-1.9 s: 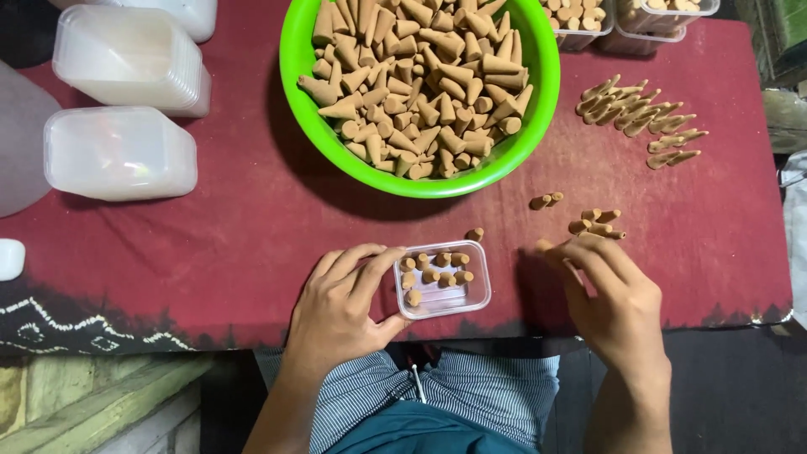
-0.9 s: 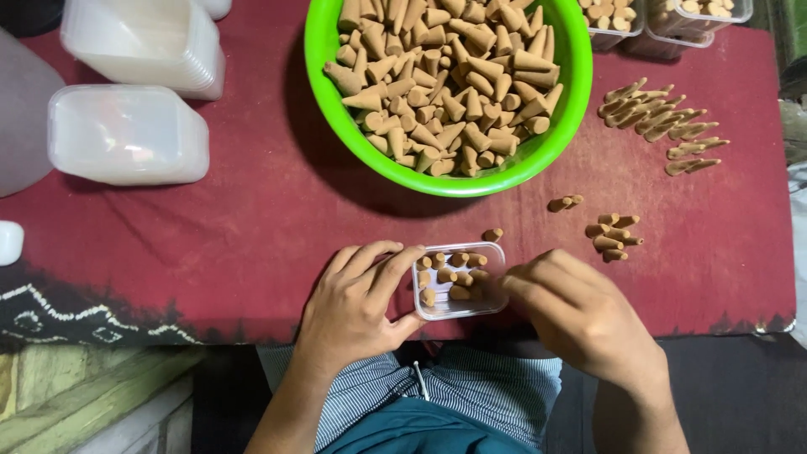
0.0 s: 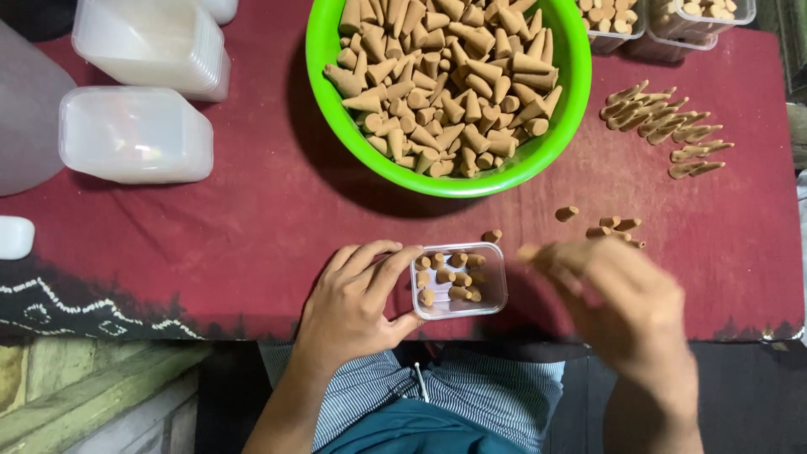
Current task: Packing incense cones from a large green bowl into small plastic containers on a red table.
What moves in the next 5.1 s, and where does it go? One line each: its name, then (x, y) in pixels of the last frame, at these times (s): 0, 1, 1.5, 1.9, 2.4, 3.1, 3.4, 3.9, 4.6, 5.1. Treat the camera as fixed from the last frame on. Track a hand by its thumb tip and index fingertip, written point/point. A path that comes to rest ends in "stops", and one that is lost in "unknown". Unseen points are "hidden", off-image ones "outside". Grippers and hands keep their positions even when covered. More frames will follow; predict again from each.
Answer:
tan incense cone: (566, 213) (566, 213) (484, 291) hidden hidden hidden hidden hidden hidden hidden
right hand: (528, 279)/(545, 263) (572, 223)/(585, 195) (506, 322)/(493, 302) (463, 310)/(445, 302) (457, 295)/(439, 289) (456, 305)/(443, 290) (458, 298)/(458, 290) (429, 298)/(429, 279) (426, 287)/(434, 274) (546, 262)/(547, 247)

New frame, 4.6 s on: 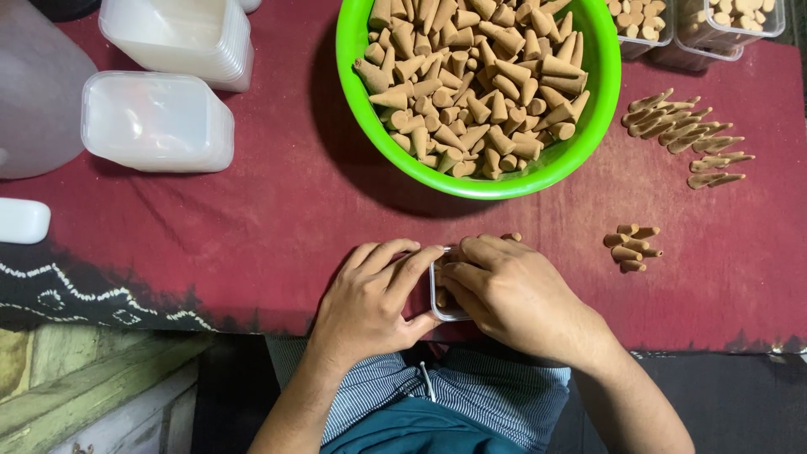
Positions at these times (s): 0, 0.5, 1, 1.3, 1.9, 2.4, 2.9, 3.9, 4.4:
tan incense cone: (627, 253) (627, 253) (627, 253) (633, 258) (590, 309) (487, 279) (467, 288) hidden hidden
tan incense cone: (633, 266) (633, 266) (633, 266) (633, 266) (633, 266) (633, 266) (633, 266) (577, 309) (510, 281)
left hand: (450, 311)/(438, 249) (438, 310)/(436, 250) (436, 304)/(444, 249) (437, 301)/(444, 248) (438, 300)/(443, 247) (439, 311)/(441, 249) (438, 311)/(437, 249) (481, 304)/(479, 286) (476, 297)/(485, 281)
right hand: (445, 287)/(453, 274) (569, 267)/(571, 251) (625, 273)/(645, 250) (630, 263)/(644, 266) (600, 326)/(604, 312) (499, 306)/(488, 293) (538, 294)/(539, 280) (579, 314)/(584, 294) (514, 293)/(516, 283)

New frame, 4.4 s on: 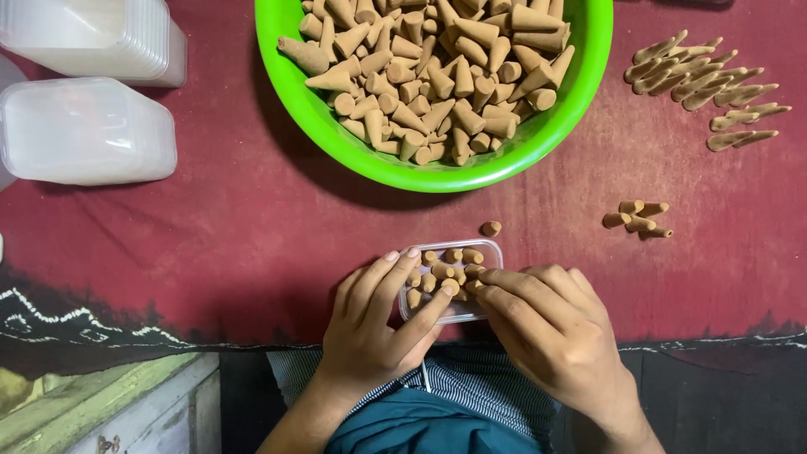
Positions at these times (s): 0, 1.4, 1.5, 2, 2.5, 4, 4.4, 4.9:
tan incense cone: (641, 224) (642, 221) (640, 220) (651, 249) (469, 273) hidden hidden hidden
tan incense cone: (656, 233) (656, 233) (656, 233) (656, 233) (656, 233) (651, 257) (458, 287) hidden
left hand: (444, 302)/(451, 287) (448, 315)/(444, 288) (447, 315)/(442, 289) (450, 323)/(408, 290) (446, 325)/(412, 286) (448, 313)/(429, 286) (447, 313)/(420, 286) (424, 308)/(409, 282)
right hand: (480, 301)/(482, 290) (644, 213)/(663, 219) (641, 218)/(656, 220) (661, 249)/(679, 259) (495, 287)/(477, 270) (654, 262)/(648, 252) (480, 300)/(479, 295) (437, 289)/(422, 278)

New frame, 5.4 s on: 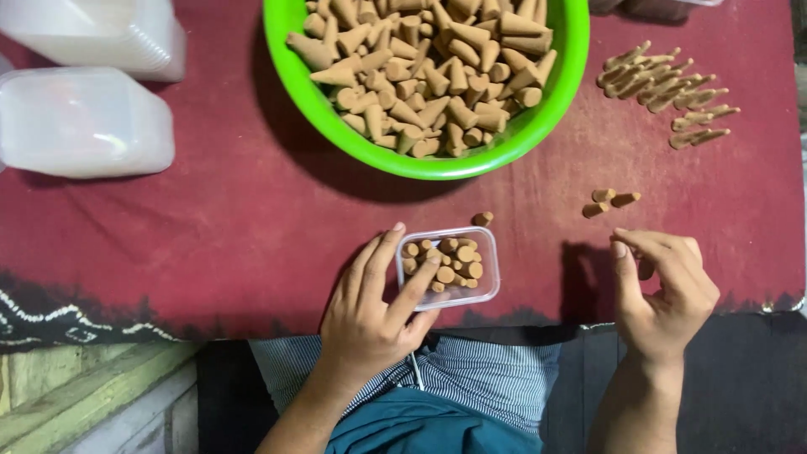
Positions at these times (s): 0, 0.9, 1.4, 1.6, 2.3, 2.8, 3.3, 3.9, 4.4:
tan incense cone: (624, 199) (640, 218) (434, 287) (426, 288) stops
tan incense cone: (595, 208) (595, 208) (595, 208) (595, 208) (595, 208) (598, 227) (445, 261) hidden hidden
left hand: (442, 286)/(432, 257) (447, 283)/(426, 263) (416, 284)/(422, 252) (415, 285)/(420, 254) (447, 284)/(424, 263) (444, 284)/(425, 257) (425, 276)/(418, 250) (422, 277)/(416, 254) (422, 276)/(424, 250)
right hand: (620, 237)/(618, 235) (645, 217)/(635, 204) (441, 297)/(444, 287) (431, 300)/(427, 288) (605, 216)/(635, 206) (602, 223)/(614, 225) (461, 276)/(449, 252) (436, 278)/(428, 253) (443, 288)/(440, 273)

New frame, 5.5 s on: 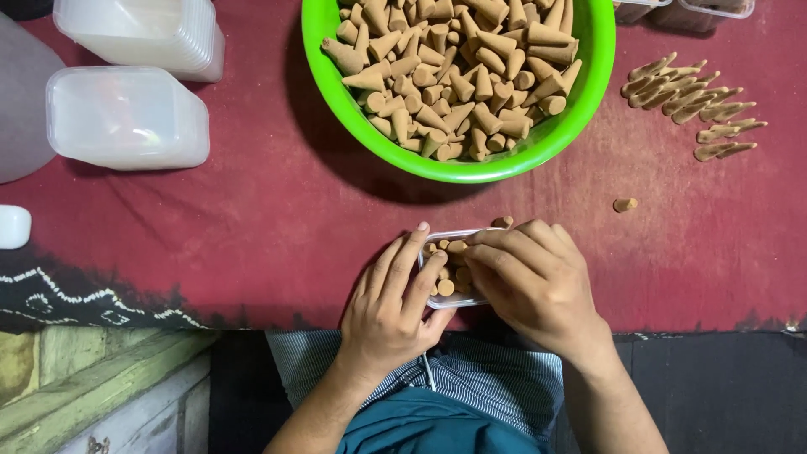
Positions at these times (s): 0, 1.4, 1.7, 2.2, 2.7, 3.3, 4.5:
tan incense cone: (624, 204) (624, 204) (624, 204) (617, 218) (495, 265) (497, 273) (492, 289)
left hand: (451, 281)/(440, 253) (457, 285)/(444, 256) (460, 288)/(443, 259) (466, 297)/(449, 260) (468, 301)/(426, 259) (477, 314)/(468, 271) (480, 318)/(467, 264)
right hand: (467, 255)/(467, 248) (494, 263)/(479, 237) (631, 215)/(662, 200) (612, 219)/(630, 206) (495, 281)/(505, 263) (512, 297)/(516, 282) (493, 311)/(508, 295)

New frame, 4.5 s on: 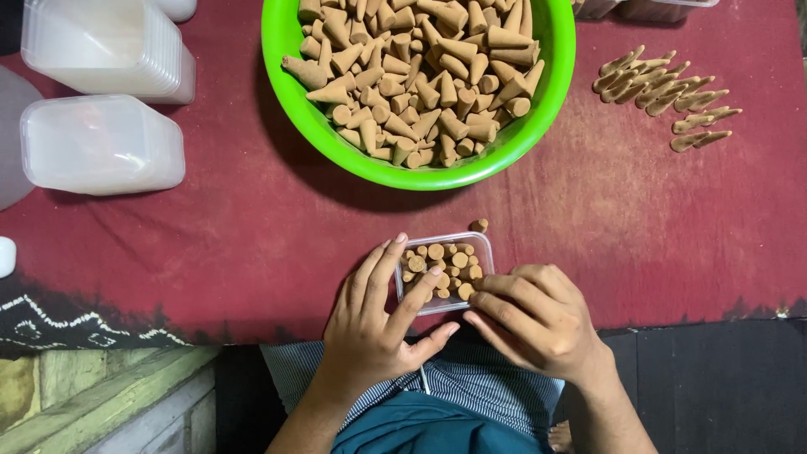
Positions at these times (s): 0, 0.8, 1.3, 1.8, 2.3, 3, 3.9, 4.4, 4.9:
tan incense cone: (479, 226) (479, 226) (479, 226) (479, 226) (479, 226) (439, 265) hidden hidden hidden
left hand: (456, 320)/(437, 268) (455, 321)/(435, 268) (454, 318)/(434, 267) (425, 267)/(412, 233) (477, 149)/(492, 132) (419, 308)/(408, 274) (435, 319)/(409, 253) (443, 313)/(414, 258) (442, 318)/(411, 255)
right hand: (465, 313)/(478, 297) (459, 310)/(467, 297) (464, 307)/(467, 291) (536, 270)/(542, 252) (507, 236)/(506, 208) (452, 261)/(447, 254) (453, 292)/(429, 272) (468, 271)/(452, 262) (432, 301)/(432, 261)

